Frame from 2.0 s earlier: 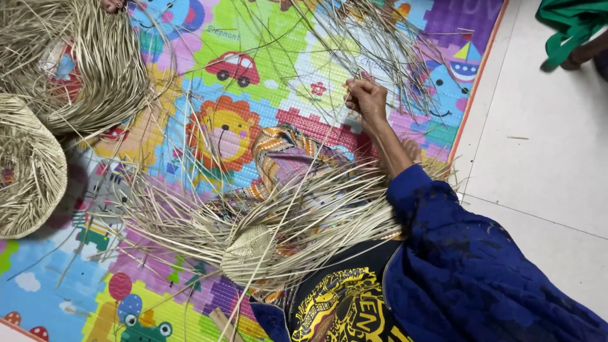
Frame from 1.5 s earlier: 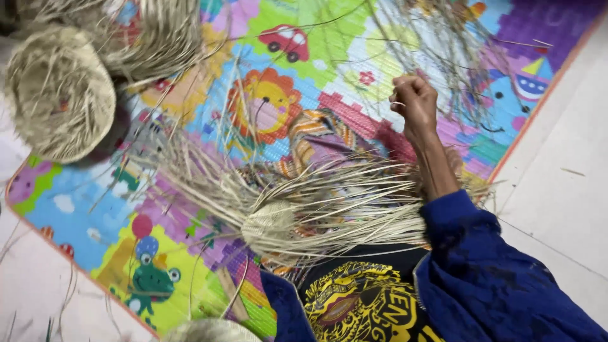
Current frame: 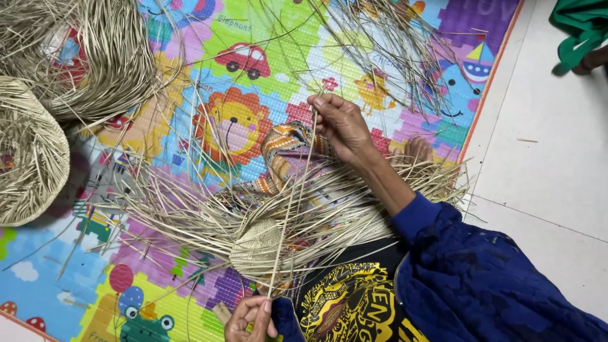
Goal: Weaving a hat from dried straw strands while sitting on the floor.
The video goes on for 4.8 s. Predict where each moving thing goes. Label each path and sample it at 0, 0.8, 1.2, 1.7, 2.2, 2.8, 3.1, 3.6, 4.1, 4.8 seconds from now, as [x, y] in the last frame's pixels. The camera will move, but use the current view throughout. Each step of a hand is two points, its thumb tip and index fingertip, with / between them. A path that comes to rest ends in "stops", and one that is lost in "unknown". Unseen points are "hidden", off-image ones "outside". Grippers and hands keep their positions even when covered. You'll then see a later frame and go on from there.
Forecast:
partly woven straw hat: [259, 249] [259, 249] [259, 249] [259, 249] [259, 249] [244, 264] [244, 265] [246, 264] [245, 263] [244, 268]
long straw strand: [290, 204] [346, 197] [239, 278] [255, 185] [229, 213] [200, 277] hidden hidden hidden hidden
left hand: [269, 307]/[269, 301] outside [228, 341]/[234, 336] [247, 274]/[247, 270] [211, 308]/[213, 309] [202, 294]/[198, 288] [212, 273]/[208, 268] [218, 262]/[220, 259] [219, 266]/[220, 264] [217, 266]/[220, 265]
right hand: [317, 103]/[314, 100] [437, 51]/[432, 38] unknown

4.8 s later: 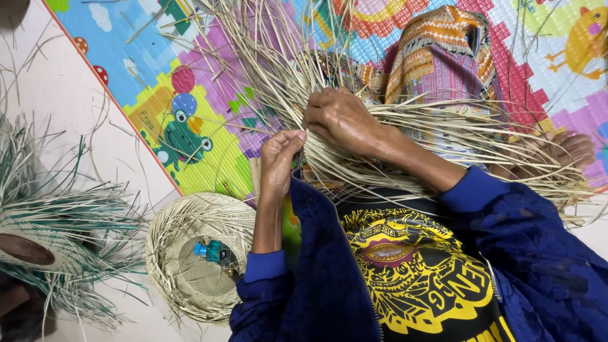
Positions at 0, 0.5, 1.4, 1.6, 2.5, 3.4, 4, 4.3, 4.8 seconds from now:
partly woven straw hat: [321, 150] [322, 152] [324, 158] [325, 158] [330, 154] [325, 155] [321, 149] [323, 151] [333, 157]
left hand: [303, 133]/[305, 134] [306, 139]/[306, 135] [309, 138]/[308, 134] [309, 138]/[308, 135] [310, 141]/[310, 141] [313, 140]/[316, 138] [310, 135]/[311, 133] [313, 134]/[311, 137] [318, 135]/[316, 134]
right hand: [311, 127]/[311, 126] [309, 120]/[311, 121] [317, 139]/[317, 135] [324, 140]/[324, 134] [312, 126]/[314, 120] [322, 141]/[321, 135] [331, 145]/[336, 135] [330, 142]/[336, 139] [313, 132]/[319, 128]

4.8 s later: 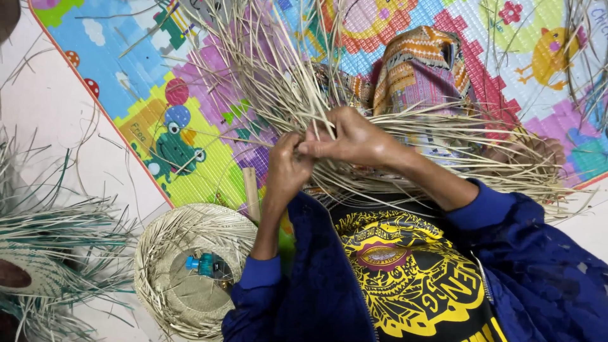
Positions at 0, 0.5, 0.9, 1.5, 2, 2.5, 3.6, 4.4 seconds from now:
partly woven straw hat: [328, 167] [325, 158] [325, 158] [321, 162] [320, 163] [317, 166] [333, 148] [335, 157]
left hand: [313, 147]/[310, 147] [309, 142]/[307, 154] [308, 143]/[305, 156] [305, 140]/[299, 145] [303, 140]/[301, 142] [306, 137]/[305, 142] [311, 145]/[309, 153] [228, 118]/[237, 115]
right hand: [309, 143]/[314, 139] [313, 137]/[321, 133] [316, 139]/[326, 135] [313, 136]/[322, 137] [311, 138]/[321, 136] [318, 145]/[322, 146] [540, 172]/[543, 110] [351, 179]/[354, 183]

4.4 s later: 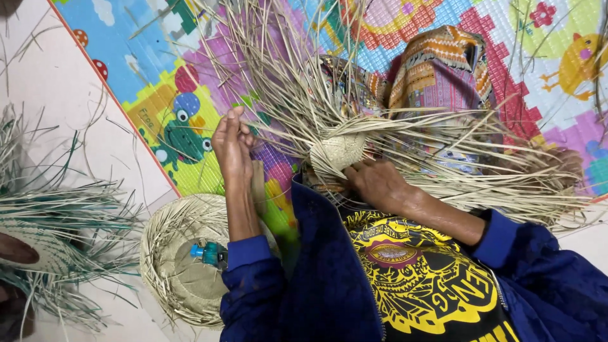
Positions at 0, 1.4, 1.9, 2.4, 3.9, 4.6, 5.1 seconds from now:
partly woven straw hat: [337, 154] [348, 156] [348, 156] [348, 156] [363, 167] [358, 180] [358, 176]
long straw strand: hidden [555, 33] outside hidden hidden hidden outside
right hand: [353, 177]/[356, 180] [529, 109]/[536, 116] outside unknown

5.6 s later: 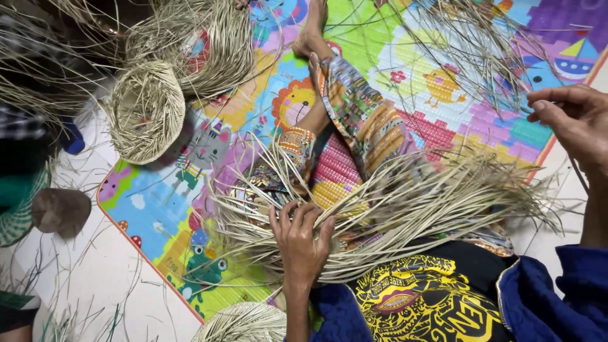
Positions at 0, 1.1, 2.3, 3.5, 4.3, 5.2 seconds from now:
partly woven straw hat: [323, 236] [352, 228] [310, 256] [353, 221] stops
long straw strand: [576, 171] [555, 107] hidden [306, 196] [340, 146] [295, 210]
left hand: [334, 217]/[324, 214] [368, 209]/[359, 204] [242, 253]/[268, 248] [237, 241]/[233, 246] [320, 165]/[317, 173] unknown
right hand: [538, 106]/[536, 95] [577, 137]/[573, 128] [343, 230]/[344, 228] [374, 155]/[368, 153] [360, 121]/[362, 120] [512, 76]/[514, 79]

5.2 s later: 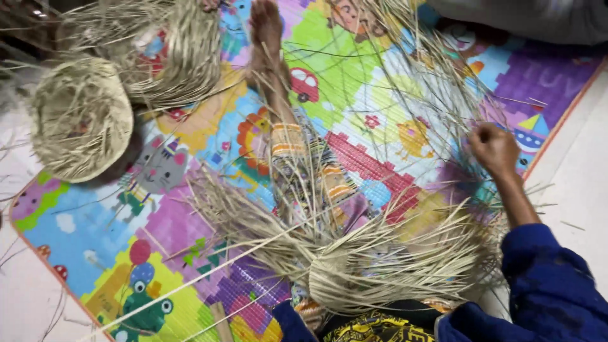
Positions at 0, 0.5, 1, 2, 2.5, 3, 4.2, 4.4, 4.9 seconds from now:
long straw strand: [261, 245] [275, 241] [276, 190] [253, 221] [231, 281] outside [332, 204] [347, 265] [424, 192]
right hand: [472, 133]/[473, 135] [525, 115]/[524, 116] [315, 185]/[318, 188] [269, 208]/[267, 205] unknown

